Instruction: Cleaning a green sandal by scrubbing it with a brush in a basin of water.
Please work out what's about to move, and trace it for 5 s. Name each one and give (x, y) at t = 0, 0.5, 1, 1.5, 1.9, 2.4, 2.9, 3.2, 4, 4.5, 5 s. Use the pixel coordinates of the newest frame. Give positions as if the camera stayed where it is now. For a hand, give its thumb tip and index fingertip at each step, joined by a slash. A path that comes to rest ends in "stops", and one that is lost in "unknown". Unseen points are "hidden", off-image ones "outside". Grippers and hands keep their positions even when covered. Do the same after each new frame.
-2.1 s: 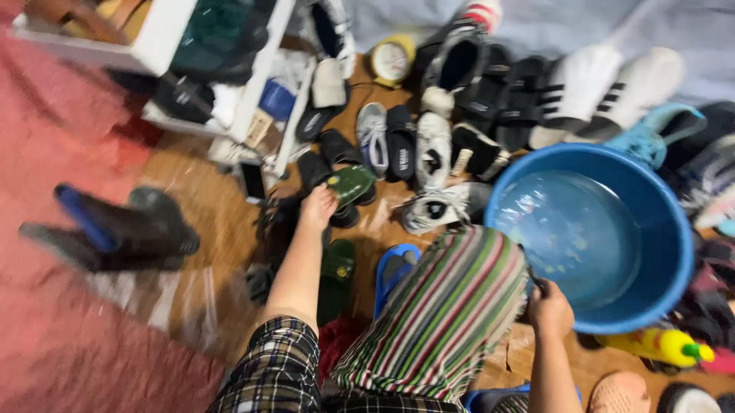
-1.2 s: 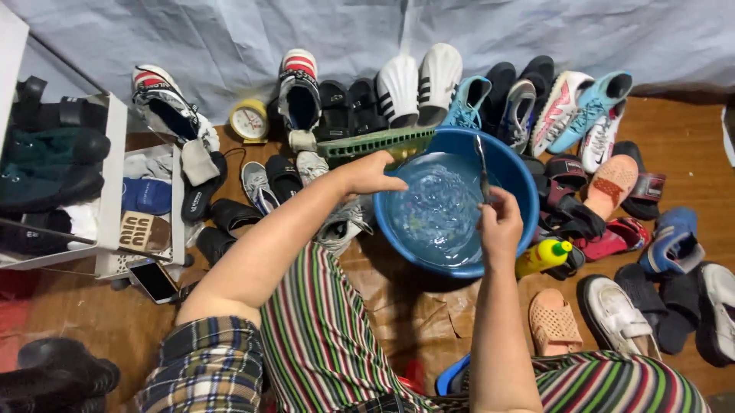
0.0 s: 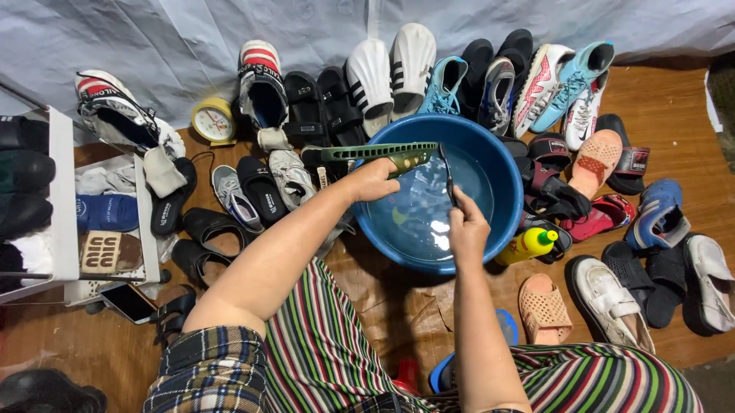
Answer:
green slide sandal with smiley face: (381, 154) (385, 151) (381, 152) (377, 162) (370, 165) (368, 165) (369, 165) (368, 163) (368, 159) (363, 155) (361, 152)
dark toothbrush: (448, 180) (451, 177) (423, 176) (399, 181) (393, 181) (387, 182) (393, 184) (388, 184) (437, 213) (440, 178) (408, 178)
left hand: (398, 187)/(406, 184) (398, 189)/(399, 190) (401, 190)/(402, 192) (397, 190)/(403, 183) (384, 196)/(390, 187) (384, 200)/(382, 202) (387, 195)/(386, 196) (386, 194)/(385, 192) (385, 194)/(397, 174) (375, 191)/(390, 176) (381, 188)/(391, 175)
right hand: (455, 212)/(454, 189) (456, 214)/(458, 188) (435, 213)/(433, 188) (415, 218)/(409, 195) (413, 218)/(406, 195) (405, 217)/(398, 197) (410, 217)/(405, 197) (407, 219)/(400, 198) (446, 234)/(442, 220) (456, 212)/(451, 190) (426, 212)/(420, 193)

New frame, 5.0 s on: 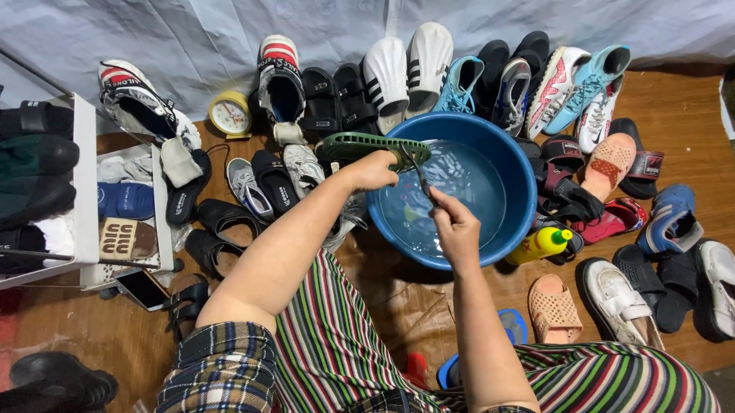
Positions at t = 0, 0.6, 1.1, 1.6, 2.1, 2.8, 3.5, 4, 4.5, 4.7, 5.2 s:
green slide sandal with smiley face: (374, 148) (393, 159) (396, 159) (397, 157) (397, 159) (398, 156) (403, 161) (416, 181) (412, 159) (406, 156) (401, 156)
dark toothbrush: (420, 176) (434, 178) (436, 174) (433, 176) (429, 174) (430, 181) (442, 178) (473, 170) (440, 170) (424, 172) (442, 168)
left hand: (393, 185)/(403, 172) (402, 183)/(400, 169) (404, 172)/(407, 159) (397, 166)/(406, 151) (394, 172)/(405, 153) (400, 173)/(404, 143) (400, 167)/(396, 163) (418, 200)/(424, 184) (405, 186)/(422, 148) (405, 186)/(412, 162) (401, 190)/(412, 163)
right hand: (438, 210)/(433, 190) (446, 210)/(442, 189) (448, 211)/(445, 189) (447, 211)/(442, 191) (443, 211)/(439, 191) (445, 213)/(440, 195) (443, 207)/(453, 189) (450, 198)/(452, 200) (452, 209)/(450, 181) (436, 214)/(433, 188) (450, 207)/(449, 181)

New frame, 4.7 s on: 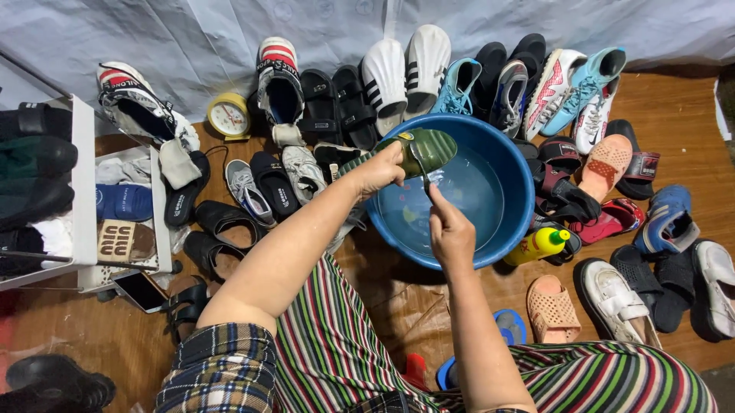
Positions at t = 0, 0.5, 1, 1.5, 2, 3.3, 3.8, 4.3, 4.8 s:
green slide sandal with smiley face: (404, 156) (399, 157) (405, 150) (403, 164) (402, 169) (396, 168) (396, 171) (410, 156) (405, 156)
dark toothbrush: (423, 172) (440, 168) (442, 171) (441, 172) (440, 173) (453, 187) (438, 185) (439, 172) (443, 173)
left hand: (404, 186)/(411, 163) (399, 190)/(411, 163) (406, 183)/(410, 157) (404, 176)/(406, 152) (401, 166)/(399, 151) (406, 123)/(398, 137) (408, 118)/(393, 138) (414, 124)/(408, 133) (422, 145)/(421, 159)
right hand: (435, 214)/(431, 188) (448, 207)/(448, 181) (451, 205)/(451, 181) (450, 207)/(449, 183) (449, 207)/(449, 188) (461, 215)/(462, 198) (446, 209)/(446, 190) (450, 203)/(450, 186) (451, 204)/(452, 187)

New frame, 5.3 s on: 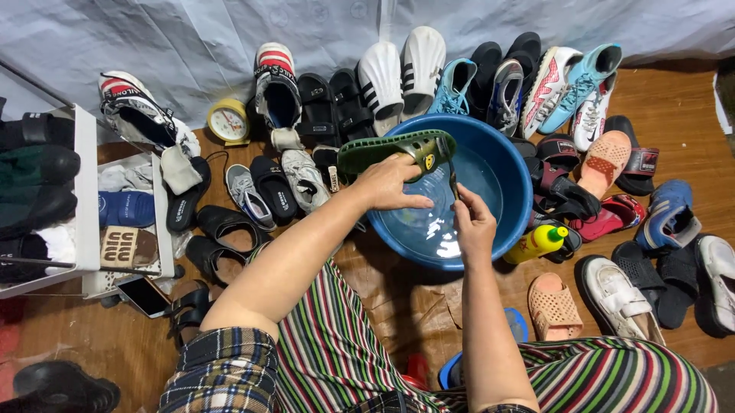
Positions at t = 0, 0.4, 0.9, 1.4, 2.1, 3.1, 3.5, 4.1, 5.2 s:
green slide sandal with smiley face: (397, 153) (398, 152) (399, 151) (404, 153) (407, 154) (438, 186) (447, 178) (418, 170) (423, 169)
dark toothbrush: (451, 176) (451, 176) (446, 178) (454, 174) (457, 172) (506, 177) (510, 185) (443, 178) (429, 180)
left hand: (429, 207)/(412, 184) (428, 212)/(412, 185) (416, 209)/(409, 185) (417, 213)/(411, 188) (418, 212)/(413, 189) (430, 211)/(429, 200) (397, 175)/(374, 127) (404, 165)/(398, 161) (398, 170)/(396, 160)
right hand: (459, 203)/(460, 186) (457, 204)/(459, 189) (454, 205)/(455, 189) (462, 204)/(462, 189) (464, 202)/(465, 184) (481, 197)/(482, 204) (490, 198)/(492, 207) (451, 208)/(451, 194) (434, 207)/(435, 189)

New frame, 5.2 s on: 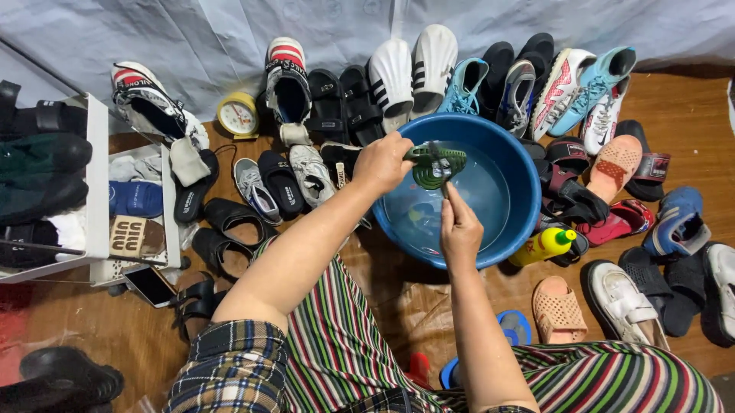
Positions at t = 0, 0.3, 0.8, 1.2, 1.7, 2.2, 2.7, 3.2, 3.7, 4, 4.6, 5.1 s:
green slide sandal with smiley face: (435, 164) (434, 164) (432, 165) (420, 168) (404, 160) (411, 176) (424, 178) (414, 166) (415, 149) (416, 147) (423, 156) (419, 153)
dark toothbrush: (441, 176) (433, 174) (440, 177) (460, 230) (450, 195) (440, 187) (446, 188) (460, 190) (484, 188) (452, 172) (449, 186) (449, 184)
left hand: (409, 164)/(408, 153) (409, 163)/(406, 154) (408, 165)/(406, 155) (395, 158)/(402, 146) (376, 150)/(388, 138) (385, 159)/(401, 151) (391, 161)/(405, 152) (379, 153)/(393, 143) (380, 145)/(379, 134) (392, 143)/(382, 144) (385, 144)/(382, 151) (378, 141)/(375, 149)
right hand: (444, 202)/(447, 185) (437, 205)/(442, 187) (444, 204)/(447, 185) (468, 238)/(464, 233) (469, 216)/(462, 206) (461, 208)/(451, 189) (467, 207)/(460, 190) (478, 211)/(473, 196) (491, 216)/(489, 202) (455, 204)/(455, 183) (469, 212)/(460, 192) (468, 210)/(459, 189)

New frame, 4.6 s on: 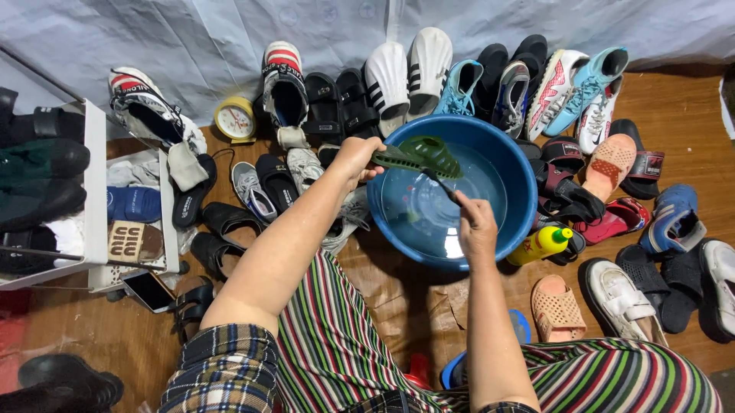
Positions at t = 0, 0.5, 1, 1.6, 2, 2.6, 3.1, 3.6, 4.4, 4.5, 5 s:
green slide sandal with smiley face: (418, 158) (414, 156) (405, 158) (415, 173) (410, 156) (409, 153) (414, 154) (416, 157) (423, 155) (425, 158) (424, 168)
dark toothbrush: (444, 188) (445, 186) (439, 238) (423, 186) (453, 195) (470, 187) (460, 182) (456, 175) (476, 177) (473, 174) (470, 180)
left hand: (381, 148)/(378, 154) (373, 145)/(371, 153) (375, 143)/(370, 154) (394, 154)/(383, 162) (377, 145)/(371, 152) (367, 140)/(362, 147) (373, 143)/(369, 149) (379, 146)/(378, 143) (383, 164)/(388, 142) (382, 166)/(389, 146) (386, 170)/(393, 151)
right hand: (465, 214)/(455, 193) (463, 212)/(455, 191) (461, 244)/(453, 244) (445, 206)/(438, 191) (473, 220)/(468, 204) (480, 214)/(480, 198) (460, 209)/(466, 195) (458, 203)/(463, 187) (478, 207)/(479, 192) stops

